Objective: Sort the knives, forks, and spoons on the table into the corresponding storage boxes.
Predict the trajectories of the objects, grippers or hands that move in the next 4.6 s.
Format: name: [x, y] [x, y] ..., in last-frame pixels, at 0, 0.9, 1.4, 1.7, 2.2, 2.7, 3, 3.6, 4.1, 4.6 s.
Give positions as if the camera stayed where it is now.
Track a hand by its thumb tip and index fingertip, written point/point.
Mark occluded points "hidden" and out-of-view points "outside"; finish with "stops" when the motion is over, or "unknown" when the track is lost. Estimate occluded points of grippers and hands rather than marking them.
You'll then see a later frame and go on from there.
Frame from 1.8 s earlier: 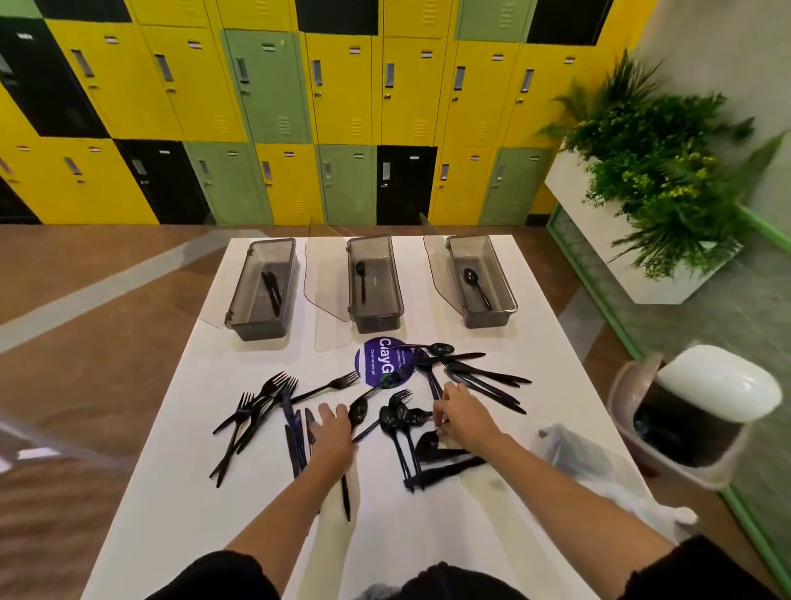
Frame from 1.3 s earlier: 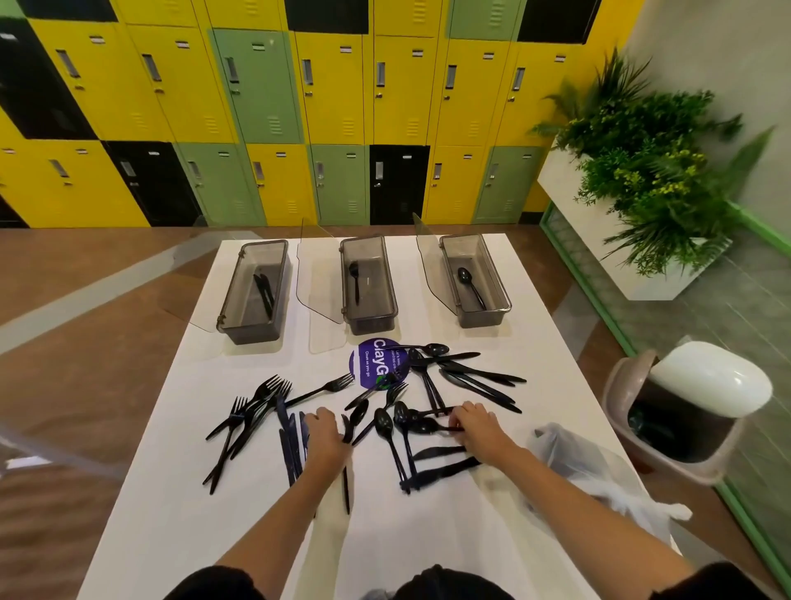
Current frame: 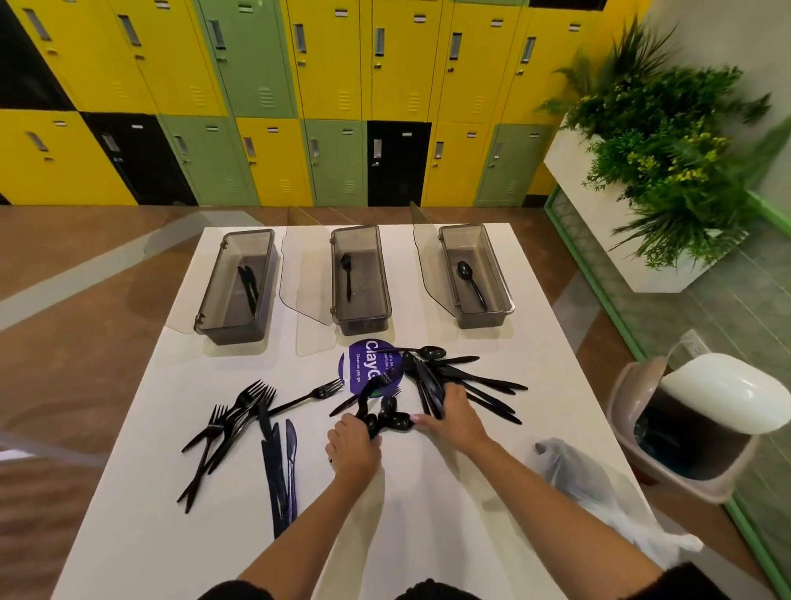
bunch of black plastic knives: [433, 390] [437, 438] [414, 441] [419, 408] [400, 396] [384, 378] [381, 365] [369, 357] [338, 340] [278, 341]
bunch of black plastic spoons: [389, 421] [383, 405] [379, 394] [377, 387] [387, 377] [376, 354] [369, 351] [351, 349] [310, 343] [252, 338]
left hand: [374, 435]/[350, 424] [373, 414]/[372, 428] [379, 380]/[401, 391] [382, 380]/[398, 389] [402, 387]/[403, 369] [390, 369]/[386, 348] [382, 359]/[375, 339] [365, 357]/[355, 337] [321, 354]/[310, 336] [267, 353]/[257, 333]
right hand: [412, 413]/[439, 398] [404, 420]/[404, 426] [382, 400]/[377, 416] [408, 371]/[393, 396] [394, 351]/[378, 371] [391, 346]/[386, 353] [380, 343]/[381, 335] [365, 339]/[375, 336] [331, 331]/[337, 335] [261, 335]/[273, 331]

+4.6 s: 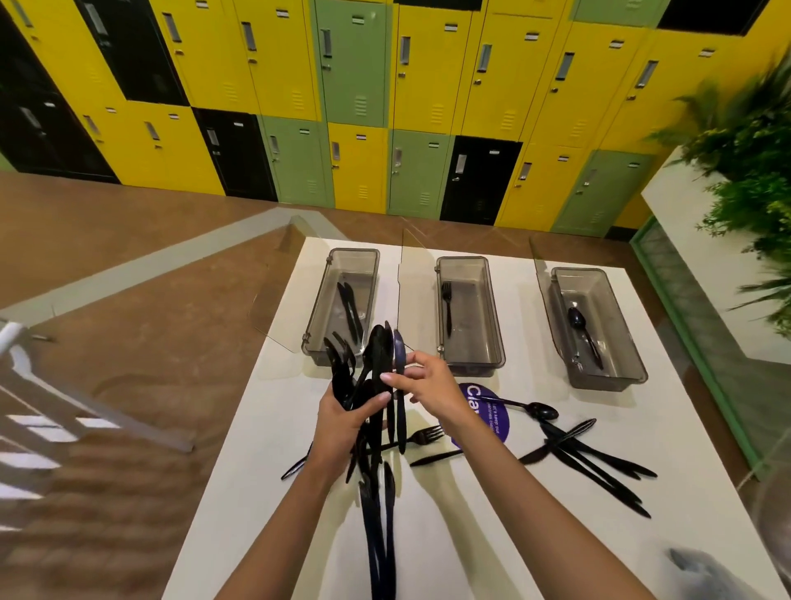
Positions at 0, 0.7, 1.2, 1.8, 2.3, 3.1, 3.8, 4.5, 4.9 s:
bunch of black plastic knives: [398, 384] [359, 276] [346, 319] stops
bunch of black plastic spoons: [374, 377] [314, 347] [321, 339] [405, 333] [550, 320] [612, 353] [608, 323] [615, 333] [615, 333]
black plastic spoon: hidden hidden hidden hidden hidden [555, 353] [555, 340] [574, 353] [579, 351]
pair of black plastic forks: hidden hidden hidden hidden [474, 370] [569, 362] [567, 347] [586, 355] [592, 355]
left hand: [389, 397]/[377, 371] [332, 361]/[319, 354] [335, 354]/[324, 350] [405, 357]/[406, 355] [501, 369]/[497, 382] [580, 358]/[580, 369] [590, 352]/[581, 361] [605, 372]/[604, 366] [611, 367]/[611, 365]
right hand: [383, 376]/[392, 371] [349, 271]/[356, 269] [343, 291]/[351, 290] [404, 322]/[401, 327] [544, 294]/[537, 299] [581, 346]/[591, 345] [599, 301]/[605, 299] [590, 344]/[592, 349] [604, 339]/[609, 344]

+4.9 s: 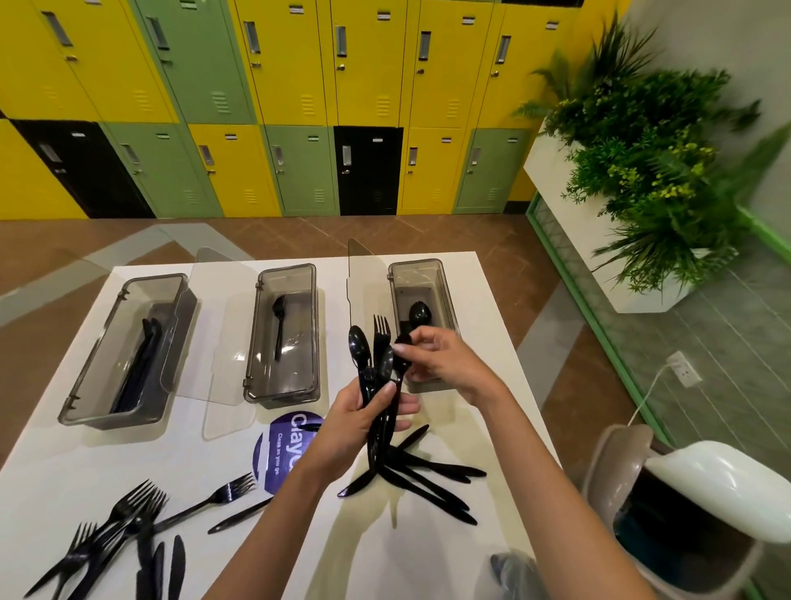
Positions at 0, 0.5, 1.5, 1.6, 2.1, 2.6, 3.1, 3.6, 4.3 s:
black plastic spoon: [363, 369] [362, 357] [374, 358] [378, 358] [434, 295] hidden hidden hidden hidden
pair of black plastic forks: [378, 371] [374, 361] [391, 370] [391, 370] [376, 364] [358, 365] [297, 382] [285, 352] [281, 359]
left hand: [394, 383]/[404, 377] [391, 368]/[395, 370] [394, 368]/[402, 382] [398, 365]/[405, 382] [378, 364]/[391, 377] [360, 362]/[377, 379] [294, 358]/[325, 380] [262, 396]/[265, 393] [282, 498]/[271, 485]
right hand: [392, 350]/[399, 354] [398, 332]/[402, 326] [385, 294]/[382, 297] [379, 316]/[378, 318] [452, 260]/[449, 264] [370, 307]/[364, 304] [293, 335]/[291, 328] [276, 313]/[282, 307] [386, 469]/[395, 443]

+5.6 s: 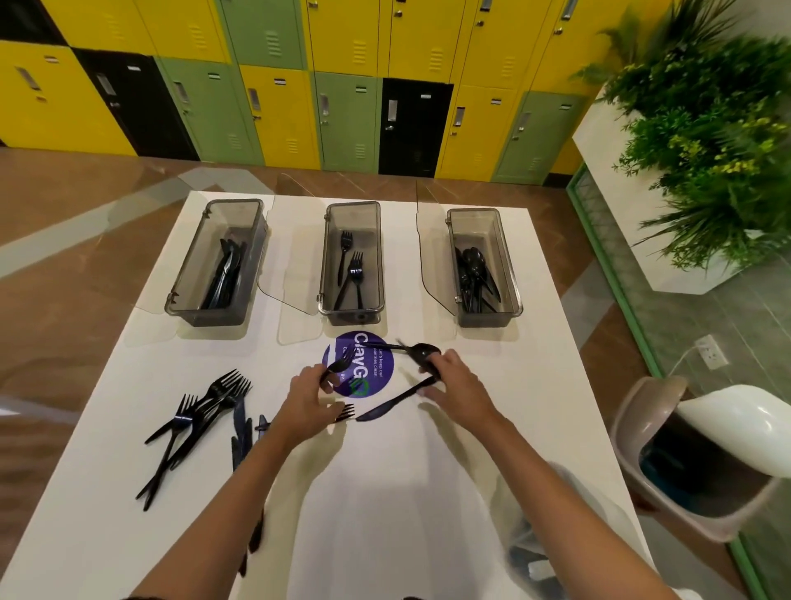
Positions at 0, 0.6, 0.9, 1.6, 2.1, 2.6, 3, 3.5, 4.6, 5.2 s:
bunch of black plastic knives: [433, 386] [426, 389] [463, 405] [428, 373] [394, 371] [375, 358] [362, 335] [323, 305] [216, 267] [218, 270]
black plastic forks: [319, 417] [347, 370] [400, 343] [385, 370] [359, 370] [334, 352] [319, 329] [281, 305] [174, 278] [188, 273]
black plastic spoon: [408, 350] [408, 350] [411, 350] [390, 364] [363, 364] [338, 348] [320, 327] [284, 301] [179, 274] [229, 266]
left hand: [342, 404]/[336, 386] [348, 368]/[345, 376] [397, 361]/[398, 343] [403, 370]/[415, 365] [399, 402]/[395, 364] [367, 379]/[352, 371] [357, 356]/[331, 349] [306, 314]/[291, 316] [174, 273]/[161, 289] [187, 268]/[185, 275]
right hand: [420, 386]/[424, 367] [425, 398]/[430, 396] [454, 383]/[454, 389] [419, 358]/[400, 363] [382, 358]/[364, 365] [380, 339]/[377, 336] [371, 315]/[370, 312] [303, 289]/[305, 283] [183, 252]/[198, 247] [164, 249]/[175, 250]

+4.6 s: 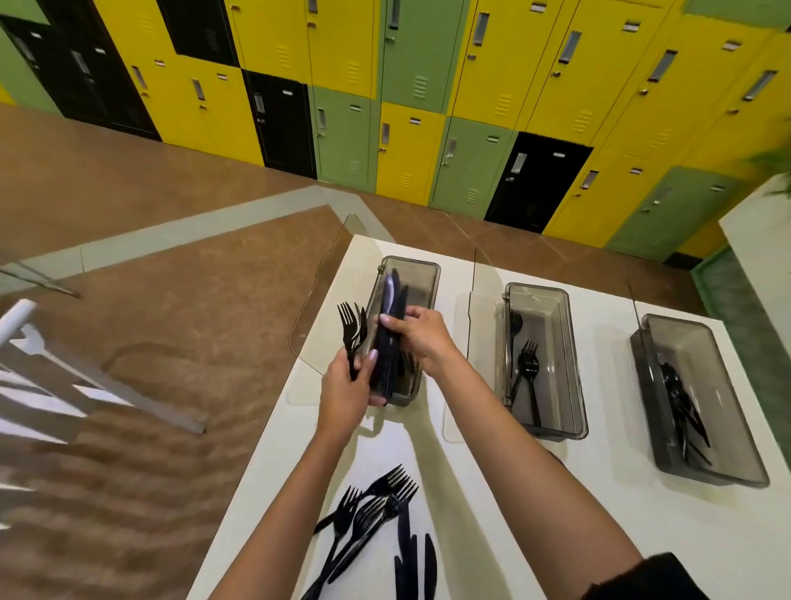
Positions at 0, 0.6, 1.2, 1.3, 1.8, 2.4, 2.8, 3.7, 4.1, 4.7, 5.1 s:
bunch of black plastic forks: [358, 520] [358, 520] [358, 520] [358, 520] [358, 520] [358, 520] [358, 520] [358, 520] [351, 524] [374, 520] [379, 526]
bunch of black plastic knives: [414, 563] [414, 563] [414, 563] [414, 563] [414, 563] [414, 563] [414, 563] [414, 563] outside [457, 578] outside
black plastic forks: [351, 340] [370, 340] [488, 313] [520, 288] [532, 366] [528, 374] stops
black plastic spoon: [360, 339] [429, 350] [512, 363] [517, 365] [527, 378] [693, 372] [733, 411] hidden hidden hidden hidden
left hand: [371, 349]/[361, 367] [398, 354]/[386, 356] [504, 367]/[501, 385] [511, 372]/[508, 389] [519, 382]/[520, 396] [667, 405]/[658, 409] [663, 433]/[657, 427] [406, 538]/[398, 523] [369, 569]/[305, 516] [370, 583]/[345, 544] [375, 585]/[362, 549]
right hand: [378, 323]/[386, 315] [377, 327]/[378, 324] [508, 291]/[507, 280] [553, 268]/[551, 257] [553, 340]/[556, 330] [706, 345]/[696, 338] [734, 394]/[729, 390] [534, 530]/[545, 536] outside/[435, 573] outside/[471, 590] outside/[477, 597]

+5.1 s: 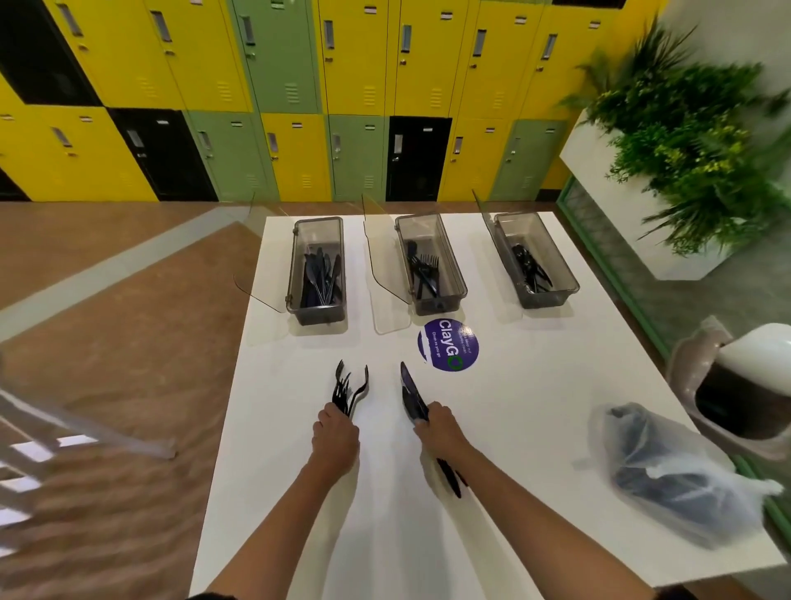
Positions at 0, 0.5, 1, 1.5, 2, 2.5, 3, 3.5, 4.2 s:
bunch of black plastic forks: [345, 402] [396, 376] [427, 366] [403, 360] [316, 356] [295, 343] [302, 337] [342, 325] [423, 305]
bunch of black plastic knives: [428, 427] [432, 389] [464, 362] [448, 360] [359, 347] [326, 256] [319, 280] stops
left hand: [351, 433]/[336, 417] [415, 373]/[422, 394] [472, 378]/[472, 380] [449, 364]/[434, 366] [360, 355]/[338, 358] [323, 332]/[305, 349] [324, 322]/[302, 342] [341, 312]/[353, 326] [432, 292]/[448, 304]
right hand: [418, 420]/[423, 416] [425, 370]/[424, 369] [456, 345]/[462, 350] [445, 342]/[445, 337] [352, 339]/[351, 334] [315, 254]/[324, 251] [321, 250]/[319, 252] [346, 293]/[338, 300] [429, 283]/[430, 282]

